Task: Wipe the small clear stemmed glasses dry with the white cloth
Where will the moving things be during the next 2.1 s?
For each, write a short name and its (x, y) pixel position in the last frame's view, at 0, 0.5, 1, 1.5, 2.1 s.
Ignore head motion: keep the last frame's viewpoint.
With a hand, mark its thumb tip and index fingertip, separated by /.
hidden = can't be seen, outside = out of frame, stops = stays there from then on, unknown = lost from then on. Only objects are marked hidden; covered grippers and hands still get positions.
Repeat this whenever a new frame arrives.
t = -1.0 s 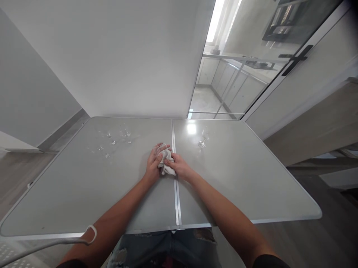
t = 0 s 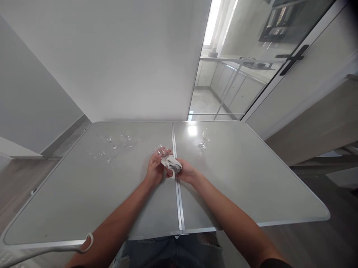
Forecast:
small clear stemmed glass: (162, 153) (161, 152) (162, 153) (158, 156) (152, 157)
white cloth: (172, 165) (170, 164) (169, 163) (174, 157) (170, 156)
left hand: (161, 155)/(164, 148) (160, 154)/(163, 148) (162, 155)/(163, 147) (169, 157)/(161, 149) (165, 156)/(160, 155)
right hand: (168, 159)/(166, 167) (167, 156)/(165, 164) (170, 155)/(170, 161) (170, 155)/(170, 151) (172, 153)/(168, 152)

